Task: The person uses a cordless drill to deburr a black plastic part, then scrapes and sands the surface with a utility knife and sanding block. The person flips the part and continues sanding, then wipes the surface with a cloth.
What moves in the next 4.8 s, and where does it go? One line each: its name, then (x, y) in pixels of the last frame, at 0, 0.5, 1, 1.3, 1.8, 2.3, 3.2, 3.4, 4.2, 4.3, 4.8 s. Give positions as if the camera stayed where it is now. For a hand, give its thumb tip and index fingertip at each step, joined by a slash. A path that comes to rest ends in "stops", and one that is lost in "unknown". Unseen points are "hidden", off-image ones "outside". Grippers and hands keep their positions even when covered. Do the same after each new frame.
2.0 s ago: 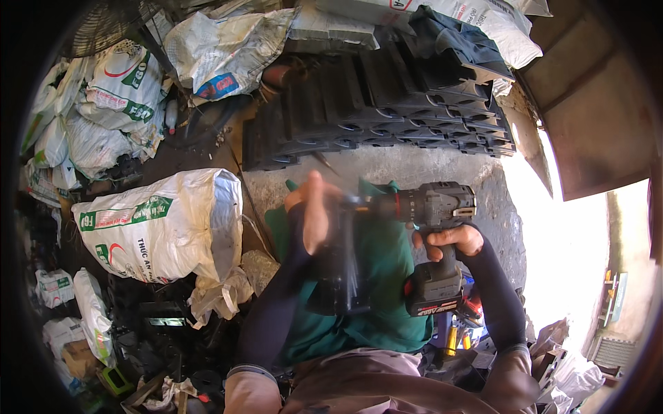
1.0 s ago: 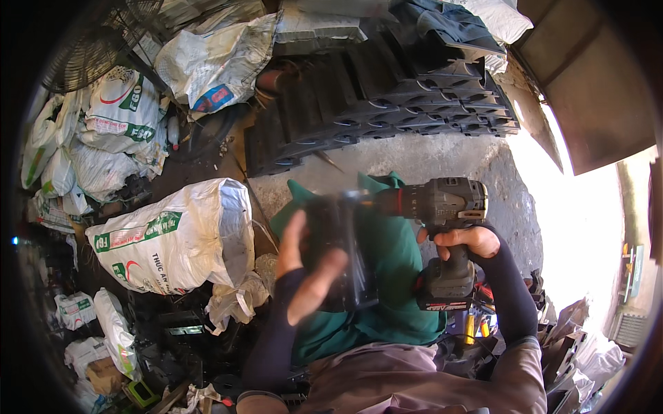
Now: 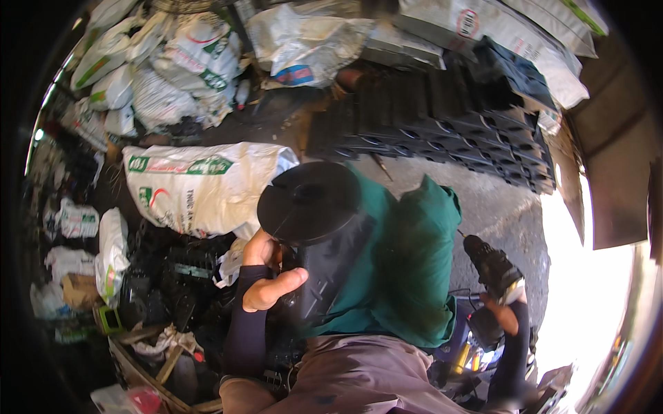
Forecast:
cordless drill: (495, 288) (384, 327) (368, 327) (368, 324) (373, 331) stops
black plastic housing with round flange: (316, 238) (221, 251) (172, 306) (171, 314) (177, 298) (173, 271) (179, 302) hidden hidden hidden hidden
black plastic housing with slotted mouth: hidden (191, 261) (191, 261) (191, 261) (191, 261) (191, 261) (182, 261) (165, 261) stops
left hand: (301, 271)/(298, 221) (235, 276)/(212, 253) (185, 314)/(166, 296) (184, 321)/(170, 303) (170, 301)/(166, 295) (179, 287)/(170, 294) (196, 248)/(192, 262) (161, 258)/(166, 257) (185, 281)/(176, 284) (199, 270)/(187, 270) (273, 204)/(269, 197)
right hand: (481, 299)/(483, 281) (383, 342)/(372, 312) (387, 330)/(376, 304) (389, 321)/(378, 297) (403, 308)/(393, 285) (405, 303)/(398, 278) (415, 288)/(412, 267) (419, 285)/(416, 265) (420, 283)/(415, 265) (420, 281)/(414, 263) (417, 250)/(412, 230)

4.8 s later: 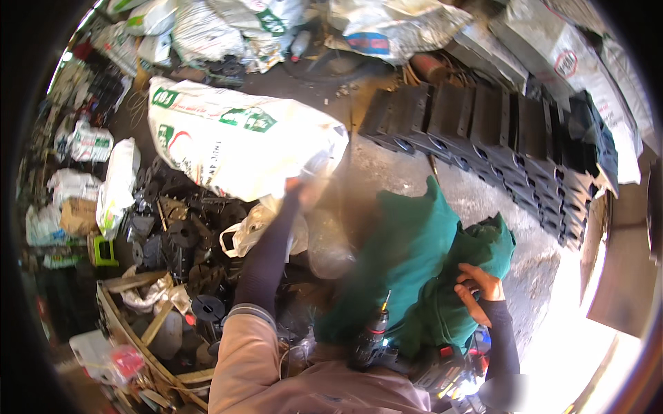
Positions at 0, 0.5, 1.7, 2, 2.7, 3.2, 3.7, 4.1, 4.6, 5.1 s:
black triangular plastic half shell: hidden hidden (352, 174) (334, 137) (419, 87) (478, 141) (495, 188) (493, 193) (481, 192) (486, 176)
white plastic tie string: hidden (279, 176) (332, 176) (315, 156) (233, 209) (223, 204) hidden hidden hidden hidden
left hand: (312, 179)/(308, 170) (260, 174)/(261, 159) (325, 171)/(327, 163) (296, 142)/(299, 128) (172, 154)/(178, 159) (193, 180)/(188, 164) (314, 163)/(311, 145) (299, 163)/(299, 152) (291, 181)/(287, 176) (335, 173)/(334, 168)
right hand: (461, 288)/(463, 267) (463, 278)/(463, 259) (438, 202)/(448, 179) (378, 138)/(365, 143) (446, 108)/(442, 113) (517, 179)/(509, 167) (530, 210)/(519, 208) (528, 217)/(513, 212) (519, 209)/(505, 215) (529, 203)/(508, 197)

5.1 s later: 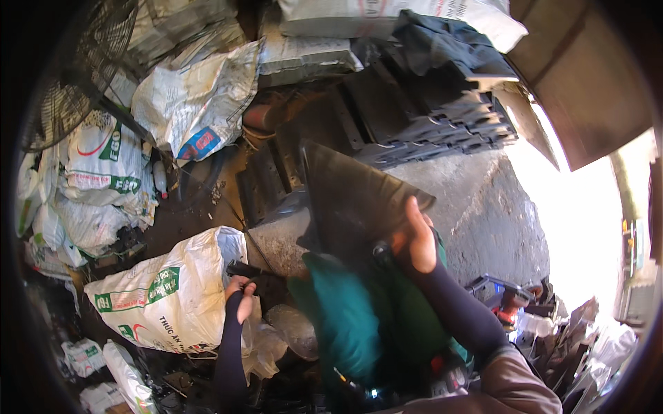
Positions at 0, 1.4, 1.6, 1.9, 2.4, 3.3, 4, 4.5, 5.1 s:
black triangular plastic half shell: (357, 203) (404, 337) (404, 337) (404, 337) (404, 337) hidden (381, 338) (450, 356) (411, 378)
black triangular plastic half shell: (255, 278) (260, 317) (242, 325) (259, 312) (338, 357) (369, 380) (240, 344) (319, 318) (390, 308)
yellow utility knife: hidden hidden (515, 354) (498, 344) (503, 329) (427, 400) (437, 302) (550, 299) (531, 311)
left hand: (251, 286)/(247, 282) (304, 333)/(290, 305) (290, 325)/(279, 300) (206, 329)/(197, 308) (283, 369)/(285, 318) (341, 400)/(350, 348) (183, 339)/(184, 320) (287, 300)/(305, 295) (388, 373)/(373, 329)
right hand: (414, 200)/(388, 212) (475, 344)/(460, 322) (497, 310)/(493, 303) (482, 335)/(483, 334) (496, 317)/(496, 309) (393, 382)/(359, 333) (415, 304)/(415, 287) (498, 303)/(503, 297) (466, 326)/(475, 316)

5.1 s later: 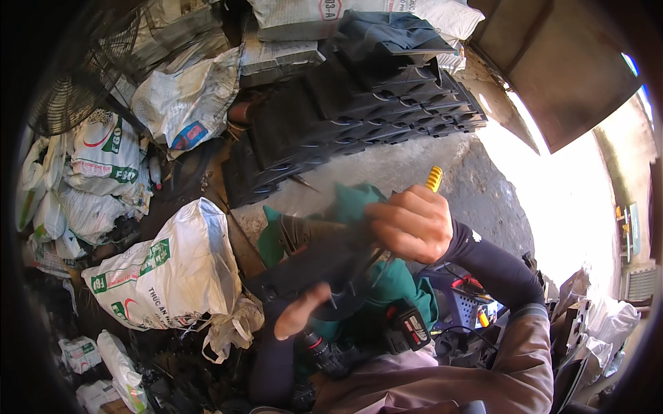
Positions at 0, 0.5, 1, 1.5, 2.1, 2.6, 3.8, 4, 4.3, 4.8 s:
black triangular plastic half shell: (321, 271) (311, 271) (300, 267) (248, 250) (231, 265) (288, 280) (275, 286) (326, 267) (328, 262) (348, 259)
black triangular plastic half shell: (306, 236) (306, 236) (306, 236) (306, 236) (306, 236) (306, 236) (306, 236) (334, 241) (372, 247) (359, 228)
yellow utility knife: (425, 195) (375, 229) (367, 210) (347, 221) (378, 230) (318, 238) (414, 204) (411, 247) (418, 243) (419, 242)
left hand: (315, 285)/(305, 247) (272, 290)/(277, 265) (269, 283)/(263, 262) (225, 262)/(224, 237) (195, 272)/(203, 255) (279, 275)/(281, 263) (237, 275)/(243, 260) (295, 252)/(298, 245) (307, 248)/(275, 231) (333, 270)/(312, 241)
right hand: (383, 236)/(384, 219) (352, 240)/(356, 179) (349, 209)/(342, 179) (343, 228)/(344, 180) (375, 235)/(373, 190) (308, 255)/(277, 225) (388, 204)/(399, 185) (391, 241)/(388, 231) (398, 233)/(397, 225) (405, 233)/(402, 224)

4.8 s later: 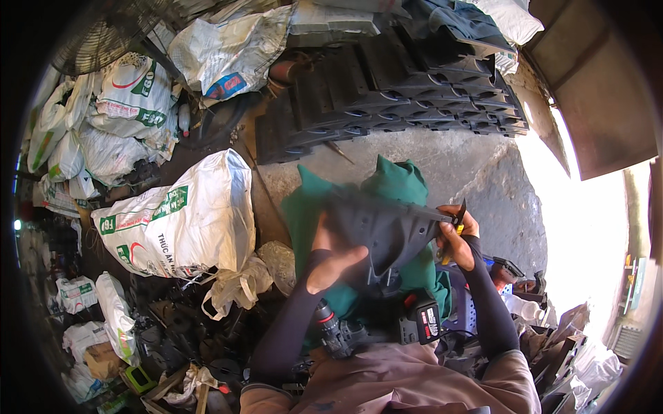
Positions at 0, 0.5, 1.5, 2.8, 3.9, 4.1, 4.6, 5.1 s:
black triangular plastic half shell: (381, 236) (365, 227) (360, 230) (357, 219) (353, 223) (352, 223) (364, 205) (326, 223)
black triangular plastic half shell: (399, 205) hidden hidden hidden hidden hidden (350, 182) hidden
yellow utility knife: (455, 233) (413, 198) (393, 199) (388, 188) (385, 189) (384, 189) (457, 193) (445, 197)
left hand: (362, 244)/(345, 210) (364, 239)/(351, 211) (355, 236)/(354, 216) (348, 226)/(341, 200) (348, 226)/(342, 201) (347, 227)/(341, 202) (352, 244)/(335, 213) (333, 252)/(343, 244)
right hand: (440, 221)/(438, 211) (402, 203)/(399, 184) (380, 200)/(383, 192) (368, 189)/(371, 181) (373, 191)/(372, 180) (372, 191)/(371, 182) (451, 158)/(447, 151) (433, 196)/(433, 168)

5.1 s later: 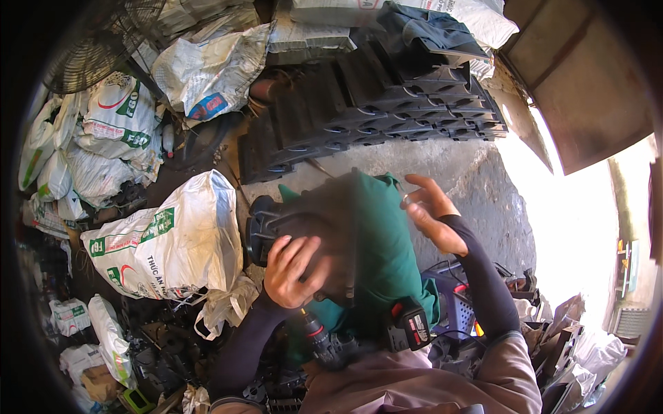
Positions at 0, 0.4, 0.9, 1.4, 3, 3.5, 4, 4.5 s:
black triangular plastic half shell: (309, 240) (309, 249) (311, 247) (290, 232) (357, 265) (359, 258) (369, 250) (341, 237)
black triangular plastic half shell: hidden hidden hidden (320, 241) (339, 237) (337, 231) (351, 226) (333, 201)
yellow utility knife: (423, 207) (392, 211) (386, 208) (446, 227) hidden hidden hidden hidden
left hand: (317, 268)/(326, 260) (313, 274)/(323, 272) (314, 277)/(323, 272) (277, 264)/(274, 252) (317, 294)/(307, 281) (305, 294)/(318, 282) (345, 271)/(334, 246) (312, 224)/(300, 218)
right hand: (410, 207)/(410, 180) (368, 221)/(370, 180) (368, 213)/(361, 186) (437, 232)/(442, 213) (437, 202)/(394, 193) (437, 183)/(392, 176) (426, 186)/(394, 178) (388, 255)/(398, 228)

